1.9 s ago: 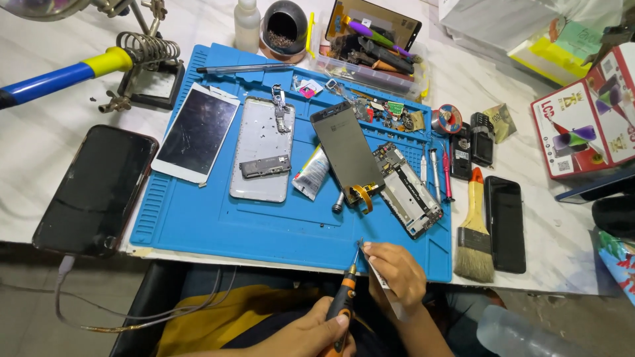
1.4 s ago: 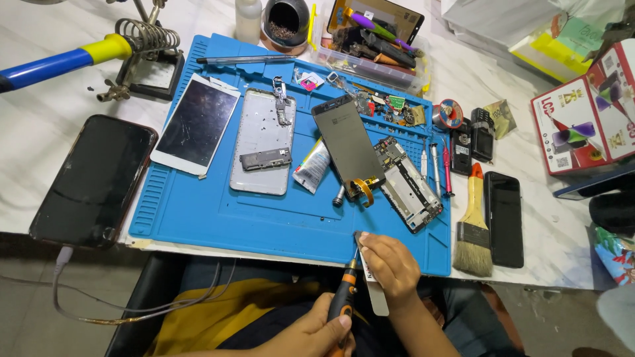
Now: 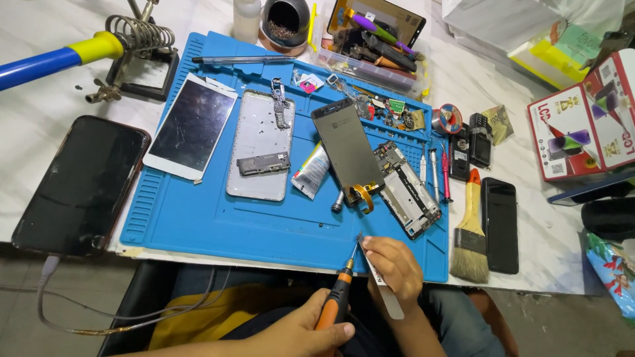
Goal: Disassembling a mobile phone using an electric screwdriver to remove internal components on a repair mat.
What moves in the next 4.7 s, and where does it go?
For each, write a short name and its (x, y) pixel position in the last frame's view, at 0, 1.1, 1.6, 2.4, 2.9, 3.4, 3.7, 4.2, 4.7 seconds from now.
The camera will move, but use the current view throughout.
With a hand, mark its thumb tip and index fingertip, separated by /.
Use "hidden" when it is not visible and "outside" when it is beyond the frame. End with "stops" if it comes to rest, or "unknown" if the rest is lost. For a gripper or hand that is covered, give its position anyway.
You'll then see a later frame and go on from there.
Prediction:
orange and black electric rotary tool: (334, 302) (327, 325) (323, 263) (355, 68) (367, 87) (383, 109) (380, 108) (456, 84) (501, 77)
dark phone display panel with flex cable: (348, 149) (348, 149) (348, 149) (348, 149) (348, 149) (348, 149) (348, 149) (348, 149) (372, 117)
flat metal blade with red and white label: (379, 279) (396, 256) (438, 246) (422, 136) (425, 133) stops
left hand: (352, 322)/(348, 311) outside/(331, 327) (356, 293)/(351, 249) (361, 56)/(366, 35) (376, 77)/(380, 61) (395, 109)/(385, 87) (390, 98)/(366, 84) (359, 141)/(348, 67) (367, 109)/(364, 86)
right hand: (369, 263)/(366, 257) (373, 244)/(373, 245) (419, 234)/(420, 234) (417, 102)/(429, 109) (409, 104)/(391, 127) (388, 147)/(393, 102) (370, 157)/(364, 111) (425, 133)/(433, 75) (453, 133)/(472, 62)

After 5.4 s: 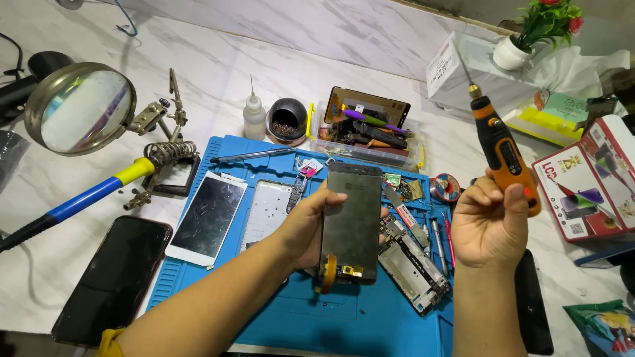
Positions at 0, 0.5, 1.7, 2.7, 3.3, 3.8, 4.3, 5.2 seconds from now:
orange and black electric rotary tool: (502, 154) (492, 184) (505, 185) (498, 188) stops
dark phone display panel with flex cable: (352, 223) (365, 249) (361, 266) (368, 279) (365, 278) (366, 278) (366, 275) (361, 269)
left hand: (345, 193)/(378, 191) (368, 205)/(405, 225) (372, 259)/(387, 249) (373, 275)/(387, 268) (374, 273)/(389, 266) (375, 275)/(388, 266) (374, 273)/(389, 265) (372, 264)/(387, 256)
right hand: (516, 185)/(528, 177) (504, 175)/(502, 178) (502, 178)/(511, 165) (492, 179)/(499, 166) (489, 179)/(494, 166) (489, 180)/(495, 166) (488, 180)/(494, 164) (490, 179)/(500, 165)

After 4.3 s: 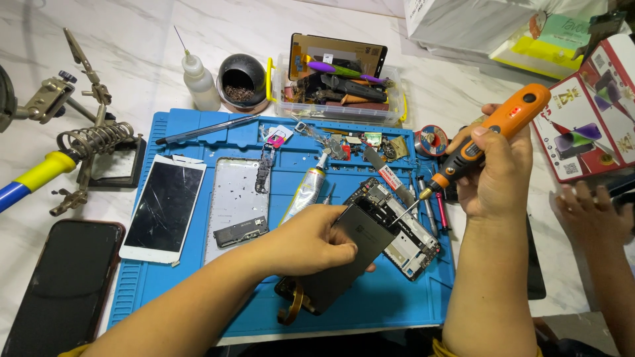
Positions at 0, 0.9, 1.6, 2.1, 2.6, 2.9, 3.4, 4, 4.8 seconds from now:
orange and black electric rotary tool: (488, 138) (490, 136) (491, 137) (492, 136) (487, 135) (487, 136) (482, 137) (482, 136) (475, 137)
left hand: (353, 252)/(370, 240) (350, 243)/(367, 231) (351, 248)/(370, 235) (353, 253)/(370, 245) (354, 259)/(370, 247) (355, 259)/(372, 249) (353, 254)/(368, 246) (354, 256)/(372, 247) (367, 261)/(372, 255)
right hand: (478, 130)/(486, 109) (481, 128)/(492, 111) (484, 128)/(495, 110) (484, 129)/(495, 111) (479, 129)/(492, 111) (479, 128)/(490, 112) (472, 131)/(485, 112) (473, 130)/(484, 112) (463, 126)/(475, 111)

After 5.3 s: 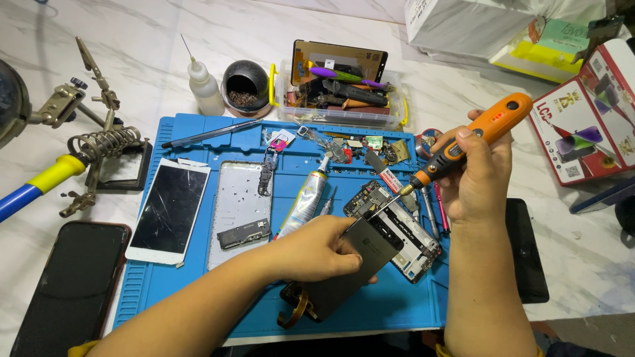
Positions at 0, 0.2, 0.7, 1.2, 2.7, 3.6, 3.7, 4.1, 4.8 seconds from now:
orange and black electric rotary tool: (471, 140) (471, 140) (469, 141) (491, 139) (482, 139) (488, 141) (485, 140) (482, 140) (479, 141)
left hand: (366, 265)/(373, 260) (366, 265)/(373, 260) (372, 266)/(372, 265) (354, 261)/(371, 253) stops
right hand: (461, 128)/(474, 114) (459, 128)/(472, 112) (455, 128)/(470, 113) (484, 131)/(495, 116) (477, 131)/(488, 115) (483, 132)/(495, 118) (481, 132)/(491, 118) (476, 133)/(486, 119) (472, 133)/(485, 118)

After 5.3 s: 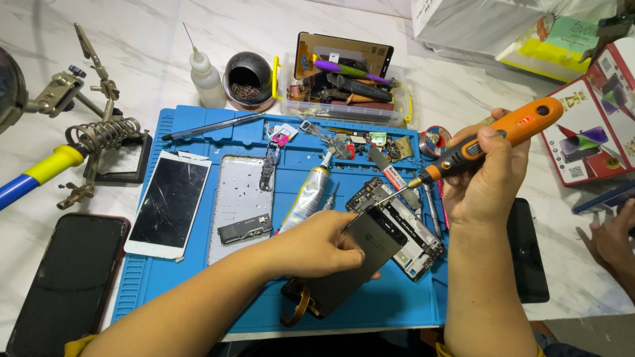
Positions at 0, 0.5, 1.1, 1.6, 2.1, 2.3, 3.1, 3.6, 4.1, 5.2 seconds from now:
orange and black electric rotary tool: (490, 140) (492, 140) (485, 139) (485, 140) (485, 141) (485, 140) (486, 140) (483, 140) stops
right hand: (488, 132)/(496, 117) (489, 133)/(499, 117) (479, 133)/(490, 117) (481, 130)/(491, 117) (481, 132)/(491, 117) (480, 132)/(492, 115) (480, 132)/(492, 117) (478, 131)/(489, 116) (472, 132)/(481, 117) (471, 123)/(483, 111)

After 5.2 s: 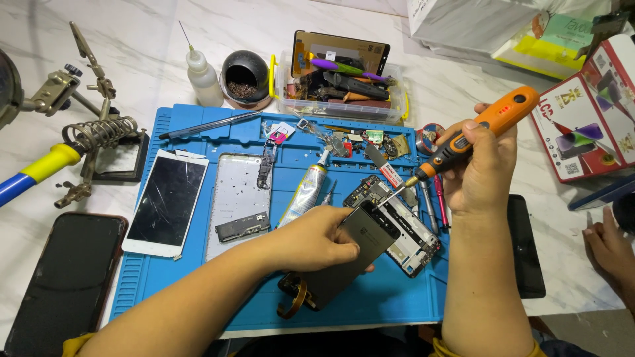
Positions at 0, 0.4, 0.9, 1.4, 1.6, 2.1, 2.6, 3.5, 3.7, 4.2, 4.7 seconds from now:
left hand: (358, 254)/(372, 238) (356, 255)/(372, 239) (357, 255)/(372, 243) (357, 256)/(371, 243) (357, 254)/(372, 243) (357, 256)/(371, 245) (366, 261)/(383, 249) (362, 250)/(376, 242) stops

